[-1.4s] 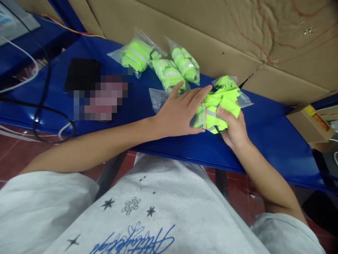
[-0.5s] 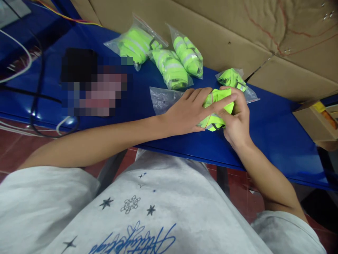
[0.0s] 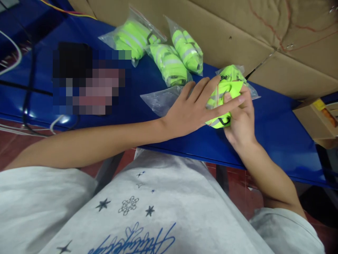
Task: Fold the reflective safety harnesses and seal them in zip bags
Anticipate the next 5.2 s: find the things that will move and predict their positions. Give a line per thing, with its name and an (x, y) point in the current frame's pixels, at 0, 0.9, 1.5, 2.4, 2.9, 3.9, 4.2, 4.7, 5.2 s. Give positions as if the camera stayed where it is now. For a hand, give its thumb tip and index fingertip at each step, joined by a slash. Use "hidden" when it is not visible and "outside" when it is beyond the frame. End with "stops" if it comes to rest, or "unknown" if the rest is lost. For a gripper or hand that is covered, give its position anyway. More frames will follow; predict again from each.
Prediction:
neon yellow reflective harness: (222, 104) (209, 118) (209, 115) (208, 113) (206, 113) (203, 111) (199, 109) (202, 113) (207, 109)
clear plastic zip bag: (168, 103) (166, 103) (165, 97) (166, 92) (164, 98) (169, 90) (162, 86) (164, 88) (173, 91)
left hand: (211, 114)/(242, 99) (206, 131)/(229, 86) (199, 131)/(229, 81) (203, 111)/(208, 99) (204, 117)/(203, 102) (208, 113)/(209, 104) (196, 117)/(206, 100) (203, 116)/(200, 107) (200, 123)/(215, 98)
right hand: (225, 95)/(230, 88) (214, 112)/(211, 99) (213, 114)/(220, 97) (198, 134)/(201, 107) (208, 116)/(203, 110) (204, 118)/(202, 113) (203, 120)/(197, 112) (200, 118)/(193, 114) (204, 113)/(214, 98)

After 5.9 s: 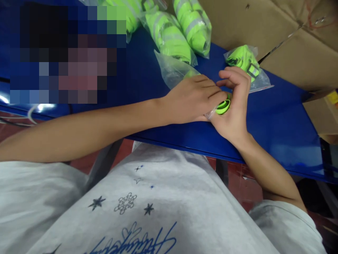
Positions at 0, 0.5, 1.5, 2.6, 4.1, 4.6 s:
neon yellow reflective harness: (214, 100) (204, 88) (172, 71) (165, 79) (189, 106) (188, 106)
clear plastic zip bag: (180, 78) (166, 70) (169, 69) (163, 78) (195, 97) (193, 97)
left hand: (219, 110)/(217, 101) (213, 108)/(212, 77) (221, 113)/(227, 96) (211, 134)/(245, 104) (215, 74)/(209, 73) (216, 74)/(209, 74)
right hand: (204, 104)/(220, 76) (213, 112)/(210, 91) (194, 122)/(195, 103) (193, 117)/(189, 98) (234, 89)/(229, 95) (233, 91)/(230, 91)

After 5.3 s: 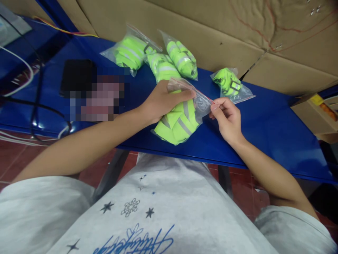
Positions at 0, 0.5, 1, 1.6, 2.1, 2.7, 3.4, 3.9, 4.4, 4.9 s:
neon yellow reflective harness: (177, 121) (179, 122) (182, 128) (184, 133) (185, 133) (186, 135) (185, 144) (184, 147) (184, 150) (178, 150)
clear plastic zip bag: (182, 114) (184, 114) (187, 119) (187, 126) (188, 127) (189, 129) (187, 139) (186, 143) (186, 146) (184, 147)
left hand: (198, 94)/(196, 95) (202, 94)/(202, 97) (205, 110)/(205, 103) (207, 119)/(209, 108) (205, 100)/(206, 106) (209, 112)/(210, 107) (207, 125)/(210, 117) (208, 130)/(208, 125) (209, 135)/(207, 128) (204, 137)/(208, 122)
right hand: (212, 106)/(212, 110) (217, 106)/(219, 111) (215, 109)/(216, 113) (210, 112)/(214, 116) (210, 115)/(215, 119) (209, 114)/(211, 116) (204, 120)/(206, 121) (201, 121)/(204, 122) (200, 122)/(202, 123) (201, 118)/(204, 122)

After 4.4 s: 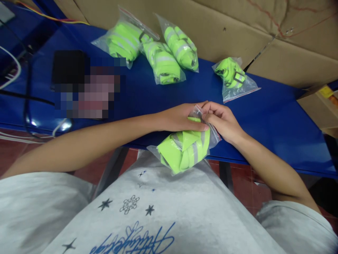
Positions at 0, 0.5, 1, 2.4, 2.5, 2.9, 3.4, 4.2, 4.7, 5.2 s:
neon yellow reflective harness: (184, 147) (178, 146) (172, 149) stops
clear plastic zip bag: (186, 143) (184, 144) (179, 146) (174, 146) stops
left hand: (211, 130)/(209, 123) (205, 132)/(210, 117) (199, 143)/(200, 137) (201, 136)/(185, 131) stops
right hand: (201, 117)/(203, 118) (202, 113)/(205, 117) (200, 121)/(200, 123) (195, 127)/(203, 128) (195, 126)/(202, 127) (194, 128)/(204, 126) (196, 129)/(202, 129) (197, 131)/(206, 128) (195, 130)/(203, 127) (191, 127)/(202, 126)

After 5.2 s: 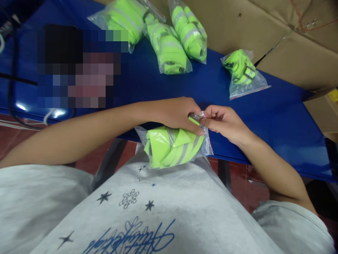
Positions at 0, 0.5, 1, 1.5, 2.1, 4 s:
neon yellow reflective harness: (174, 145) (174, 145) (175, 146) (178, 140) (178, 138) outside
clear plastic zip bag: (177, 143) (177, 143) (178, 143) (181, 138) (181, 135) outside
left hand: (204, 133)/(190, 128) (204, 133)/(190, 128) (204, 133)/(190, 128) (209, 113)/(199, 119) (209, 104)/(202, 110) (155, 23)/outside
right hand: (197, 123)/(207, 122) (197, 122)/(208, 121) (201, 120)/(213, 116) (206, 108)/(209, 109) (206, 109)/(208, 114) (243, 96)/(238, 85)

